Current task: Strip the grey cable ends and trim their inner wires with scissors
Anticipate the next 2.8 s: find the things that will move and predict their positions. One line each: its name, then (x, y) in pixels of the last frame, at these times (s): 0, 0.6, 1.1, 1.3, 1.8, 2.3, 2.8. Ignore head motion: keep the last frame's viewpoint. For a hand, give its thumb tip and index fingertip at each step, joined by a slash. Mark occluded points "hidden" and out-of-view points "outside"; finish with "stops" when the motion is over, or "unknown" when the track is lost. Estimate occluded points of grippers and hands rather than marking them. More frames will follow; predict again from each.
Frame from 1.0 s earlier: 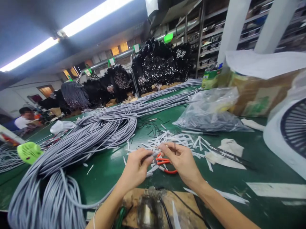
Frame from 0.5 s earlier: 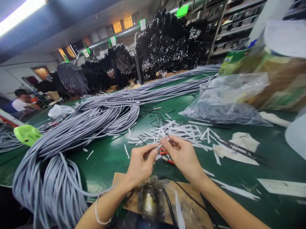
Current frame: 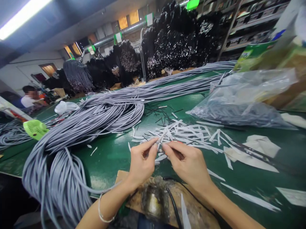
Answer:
left hand: (157, 145)/(161, 139) (157, 140)/(160, 138) (158, 144)/(160, 143) (160, 147)/(161, 144) (154, 139)/(159, 142) (159, 144)/(161, 152) (152, 140)/(156, 144)
right hand: (165, 144)/(165, 154) (156, 159)/(155, 164) (167, 143)/(167, 150) (167, 143)/(168, 153) (166, 145)/(166, 151) (165, 144)/(166, 152) (158, 147)/(159, 145)

